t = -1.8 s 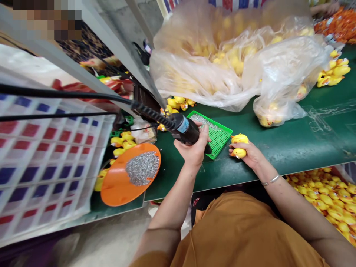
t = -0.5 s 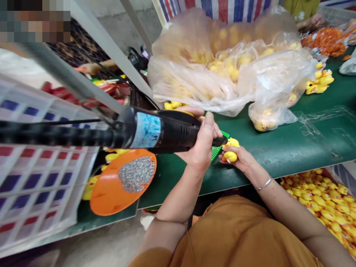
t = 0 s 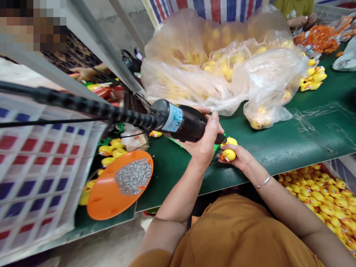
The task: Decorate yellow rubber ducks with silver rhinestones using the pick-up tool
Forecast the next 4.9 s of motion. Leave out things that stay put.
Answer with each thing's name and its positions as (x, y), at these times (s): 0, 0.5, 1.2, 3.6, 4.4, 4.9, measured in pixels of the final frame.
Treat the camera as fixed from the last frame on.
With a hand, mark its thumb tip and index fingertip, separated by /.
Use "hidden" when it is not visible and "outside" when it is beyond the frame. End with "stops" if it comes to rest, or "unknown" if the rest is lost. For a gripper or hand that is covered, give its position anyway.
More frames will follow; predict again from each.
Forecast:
black electric screwdriver-style tool: (186, 124) (198, 118) (206, 107) (173, 106) (182, 118) (184, 122)
pair of yellow toy ducks: hidden hidden hidden hidden (235, 144) (238, 154)
left hand: (217, 111)/(208, 112) (226, 109)/(218, 111) (233, 102)/(225, 109) (198, 102)/(191, 103) (203, 111)/(196, 114) (203, 114)/(196, 117)

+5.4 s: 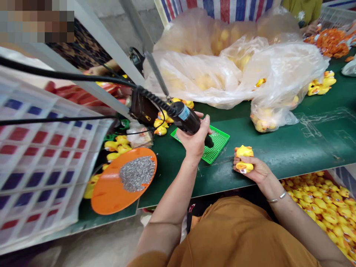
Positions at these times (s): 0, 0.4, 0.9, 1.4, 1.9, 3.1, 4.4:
black electric screwdriver-style tool: (188, 121) (195, 129) (197, 130) (194, 131) (194, 141) (216, 128) (182, 131)
pair of yellow toy ducks: (244, 159) (242, 157) (243, 159) (244, 157) (241, 160) (237, 158) (240, 152)
left hand: (211, 115)/(203, 117) (224, 124)/(215, 123) (225, 124)/(216, 124) (226, 124)/(217, 123) (234, 131)/(225, 126) (248, 118)/(234, 126) (199, 124)/(193, 125)
right hand: (240, 160)/(237, 149) (235, 156)/(233, 149) (235, 158)/(234, 150) (236, 156)/(239, 151) (232, 160)/(235, 154) (228, 157)/(231, 153) (231, 151)/(231, 146)

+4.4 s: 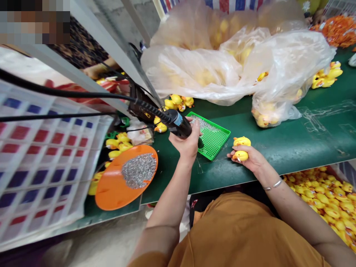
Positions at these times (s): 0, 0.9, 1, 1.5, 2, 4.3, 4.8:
black electric screwdriver-style tool: (181, 127) (197, 132) (194, 131) (192, 127) (205, 125) (196, 116) (197, 119)
left hand: (199, 119)/(192, 121) (233, 120)/(222, 120) (233, 119)/(221, 119) (227, 114)/(215, 116) (239, 115)/(228, 116) (213, 117)/(204, 122) (215, 121)/(209, 121)

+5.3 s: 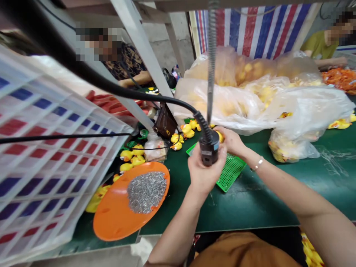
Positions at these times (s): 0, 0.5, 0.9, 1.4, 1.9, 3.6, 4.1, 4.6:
black electric screwdriver-style tool: (210, 148) (243, 149) (256, 158) (215, 152) (211, 154) (262, 177) (259, 173) (244, 173)
pair of yellow toy ducks: hidden (265, 167) (279, 166) (263, 180) (256, 182) hidden hidden (255, 177)
left hand: (226, 147)/(218, 146) (268, 159)/(252, 156) (281, 167)/(264, 164) (234, 151)/(225, 151) (230, 152)/(221, 152) (296, 179)/(281, 174) (289, 179)/(272, 176) (279, 171)/(262, 167)

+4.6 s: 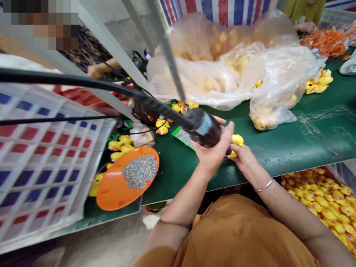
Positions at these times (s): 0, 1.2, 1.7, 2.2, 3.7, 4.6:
black electric screwdriver-style tool: (206, 130) (182, 126) (203, 126) (210, 121) (198, 125) (173, 122)
pair of yellow toy ducks: (236, 145) (232, 153) (234, 150) (234, 152) hidden hidden
left hand: (233, 123)/(223, 124) (206, 115)/(198, 118) (230, 117)/(221, 117) (236, 112)/(228, 117) (219, 123)/(214, 125) (194, 118)/(189, 120)
right hand: (222, 145)/(227, 142) (224, 152)/(229, 145) (225, 150)/(231, 143) (224, 151)/(226, 146) (236, 139)/(234, 137) (198, 118)/(200, 107)

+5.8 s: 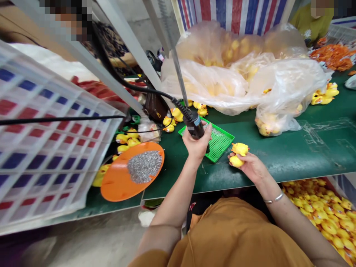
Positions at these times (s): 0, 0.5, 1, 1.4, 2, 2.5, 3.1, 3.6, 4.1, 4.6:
black electric screwdriver-style tool: (195, 127) (193, 124) (209, 134) (215, 130) (221, 126) (229, 123) (194, 121) (193, 124) (190, 122) (203, 133)
left hand: (212, 124)/(205, 125) (216, 118)/(206, 121) (240, 126)/(229, 125) (242, 125)/(234, 124) (252, 120)/(240, 127) (255, 121)/(241, 123) (213, 115)/(204, 118) (208, 119)/(201, 120) (211, 114)/(202, 117) (232, 122)/(222, 124)
right hand: (236, 156)/(235, 150) (234, 158)/(233, 152) (230, 159)/(232, 157) (231, 159)/(231, 157) (231, 159)/(229, 157) (228, 154)/(229, 152) (229, 150)/(232, 148) stops

